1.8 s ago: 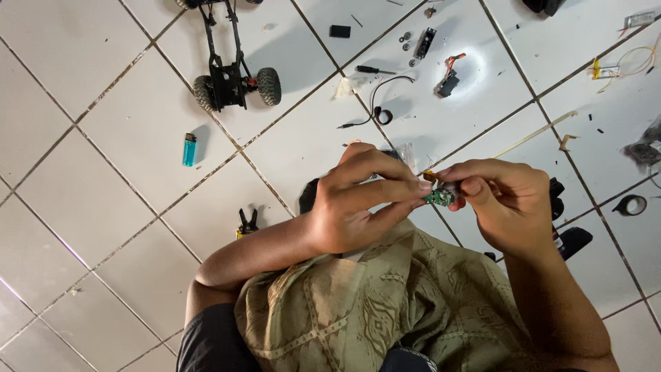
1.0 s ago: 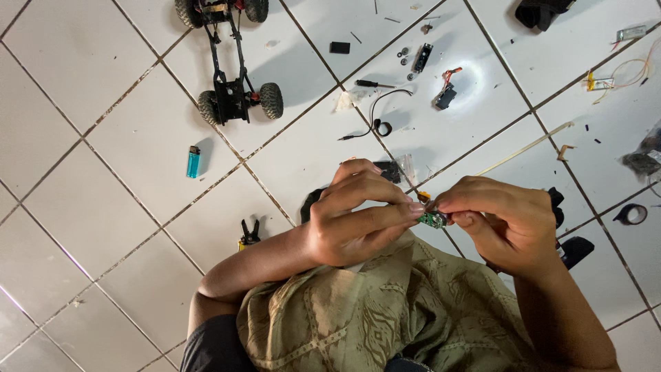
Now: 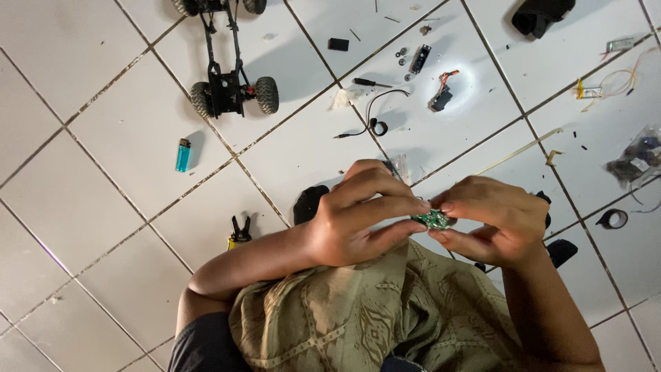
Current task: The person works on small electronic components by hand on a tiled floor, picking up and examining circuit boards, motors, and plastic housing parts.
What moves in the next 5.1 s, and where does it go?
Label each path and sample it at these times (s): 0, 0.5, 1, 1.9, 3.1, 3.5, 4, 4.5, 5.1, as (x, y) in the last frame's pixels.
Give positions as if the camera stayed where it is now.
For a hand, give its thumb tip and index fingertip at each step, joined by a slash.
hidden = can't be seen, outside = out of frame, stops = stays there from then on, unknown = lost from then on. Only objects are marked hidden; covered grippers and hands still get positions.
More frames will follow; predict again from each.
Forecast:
small silver motor with green circuit board and wire: (435, 218) (427, 222) (426, 221) (432, 218) (433, 217) (431, 217) (425, 202) stops
left hand: (420, 230)/(422, 205) (415, 231)/(417, 210) (413, 230)/(416, 210) (420, 227)/(424, 206) (418, 223)/(421, 207) (419, 225)/(421, 207) (420, 213)/(414, 194) (424, 216)/(414, 200) (420, 215)/(408, 201)
right hand: (430, 229)/(446, 202) (425, 238)/(439, 207) (424, 234)/(441, 206) (427, 227)/(445, 202) (431, 225)/(448, 203) (428, 225)/(445, 202) (433, 212)/(440, 186) (436, 209)/(440, 185) (430, 208)/(433, 187)

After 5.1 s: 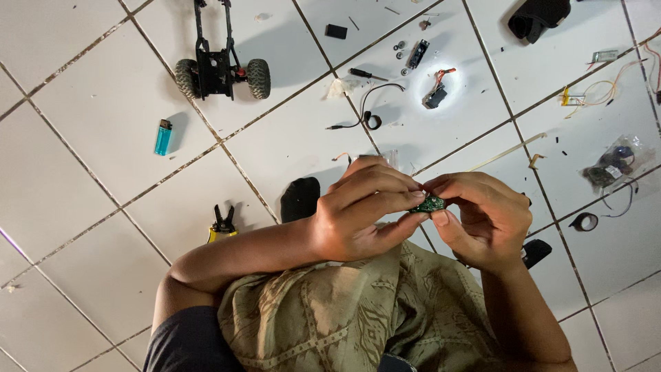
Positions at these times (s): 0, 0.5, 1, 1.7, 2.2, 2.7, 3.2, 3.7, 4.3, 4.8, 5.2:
small silver motor with green circuit board and wire: (430, 204) (432, 206) (425, 210) (417, 237) (417, 240) (420, 225) (423, 217) (420, 216) (424, 205) (420, 193) (422, 188)
left hand: (427, 216)/(418, 201) (424, 217)/(427, 196) (416, 215)/(416, 199) (407, 230)/(402, 224) (404, 230)/(402, 232) (408, 221)/(404, 223) (411, 229)/(419, 214) (411, 225)/(414, 212) (417, 212)/(427, 196) (406, 199)/(409, 185) (410, 199)/(411, 188)
right hand: (435, 209)/(439, 188) (431, 208)/(448, 191) (421, 222)/(443, 203) (431, 258)/(441, 241) (433, 255)/(437, 242) (419, 248)/(435, 231) (421, 232)/(441, 213) (419, 230)/(433, 209) (423, 218)/(430, 196) (425, 204)/(428, 175) (424, 205)/(432, 170)

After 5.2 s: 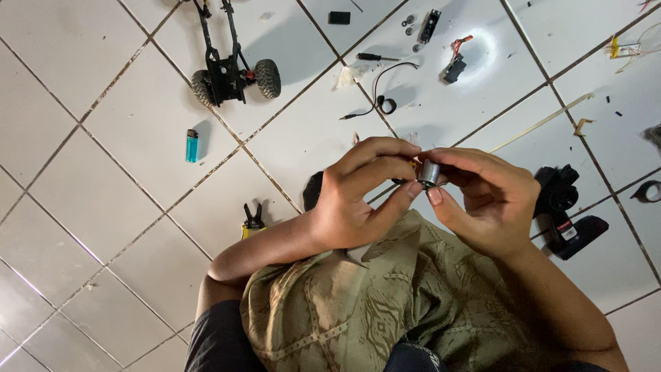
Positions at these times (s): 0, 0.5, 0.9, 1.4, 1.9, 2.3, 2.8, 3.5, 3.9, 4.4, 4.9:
small silver motor with green circuit board and wire: (428, 174) (429, 180) (431, 184) (432, 184) (431, 183) (432, 166) (430, 168) (431, 170) (436, 172) (438, 185) (437, 188)
left hand: (415, 187)/(414, 176) (411, 194)/(415, 185) (413, 198)/(411, 193) (417, 194)/(421, 185) (420, 193)/(421, 184) (423, 187)/(423, 172) (427, 187)/(426, 174) (421, 189)/(432, 174) (425, 186)/(425, 171) (430, 216)/(420, 161) (420, 214)/(422, 181)
right hand: (433, 191)/(438, 153) (429, 193)/(437, 157) (429, 196)/(437, 163) (427, 198)/(437, 160) (427, 191)/(435, 159) (436, 175)/(433, 147) (441, 176)/(431, 152) (438, 183)/(428, 162) (441, 185)/(438, 154) (441, 200)/(442, 166) (441, 203)/(441, 172)

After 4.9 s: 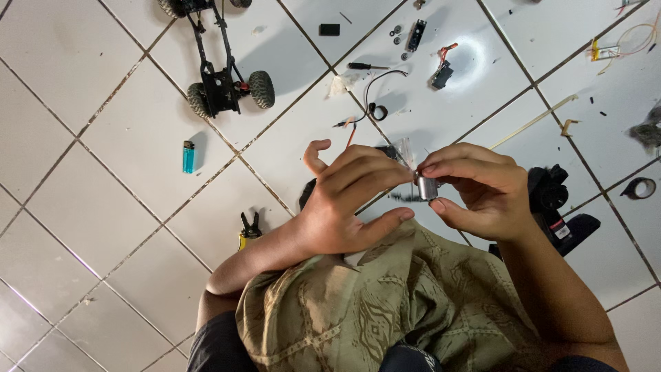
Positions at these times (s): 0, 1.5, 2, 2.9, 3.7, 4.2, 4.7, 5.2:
small silver motor with green circuit board and wire: (426, 187) (415, 171) (410, 173) (410, 186) (413, 182) (409, 202) (405, 213) (407, 205)
left hand: (410, 214)/(409, 181) (395, 183)/(400, 169) (394, 185)/(398, 164) (391, 194)/(398, 174) (394, 192)/(401, 169) (392, 211)/(395, 193) (392, 222)/(393, 205) (400, 212)/(401, 193)
right hand: (430, 202)/(428, 171) (429, 180)/(422, 148) (424, 183)/(419, 161) (407, 196)/(416, 171) (410, 194)/(419, 170) (405, 215)/(416, 188) (402, 225)/(412, 199) (406, 218)/(412, 194)

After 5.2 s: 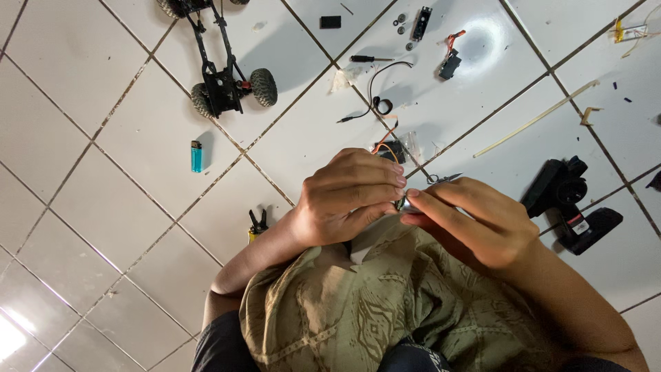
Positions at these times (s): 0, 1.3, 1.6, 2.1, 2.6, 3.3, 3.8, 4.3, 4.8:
small silver motor with green circuit board and wire: (407, 204) (393, 151) (378, 153) (341, 138) (336, 131) (355, 130) (362, 129) (376, 121) (376, 121)
clear plastic bag with black housing parts: (395, 151) (395, 151) (395, 151) (395, 151) (395, 151) (395, 151) (395, 151) (499, 128) (479, 135)
left hand: (400, 210)/(400, 191) (361, 166)/(357, 149) (358, 164)/(356, 150) (330, 146)/(330, 141) (322, 138)/(324, 137) (323, 137)/(323, 138) (329, 136)/(326, 139) (396, 180)/(393, 157) (405, 178)/(402, 152)
right hand: (406, 216)/(410, 192) (377, 166)/(383, 145) (376, 166)/(378, 143) (387, 220)/(380, 208) (397, 255)/(392, 244) (379, 299)/(368, 277) (376, 285)/(365, 277) (436, 163)/(442, 156) (430, 165)/(439, 151)

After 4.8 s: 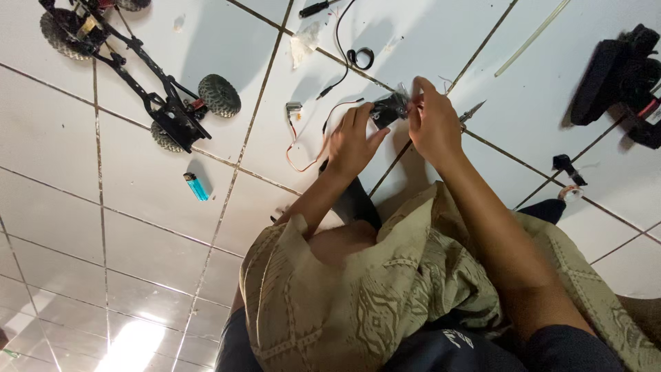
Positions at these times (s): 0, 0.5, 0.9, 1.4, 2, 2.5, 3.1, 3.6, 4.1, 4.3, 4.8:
clear plastic bag with black housing parts: (390, 109) (385, 116) (375, 118) (369, 117) (390, 95) (392, 86) (398, 69) (404, 65) (413, 37) (420, 39) (408, 27)
left hand: (387, 131)/(371, 104) (375, 135)/(363, 106) (370, 128)/(365, 129) (360, 114)/(357, 123) (381, 86)/(372, 94) (391, 71)/(385, 79) (385, 90)/(389, 38) (423, 89)/(407, 36) (421, 57)/(397, 20) (412, 65)/(402, 14) (375, 40)/(381, 23)
right hand: (409, 106)/(414, 85) (400, 120)/(404, 110) (377, 129)/(375, 122) (366, 122)/(370, 122) (392, 87)/(392, 80) (397, 80)/(401, 50) (420, 58)/(414, 55) (425, 43)/(416, 43) (431, 41)/(427, 26) (436, 43)/(429, 23) (432, 36)/(436, 26)

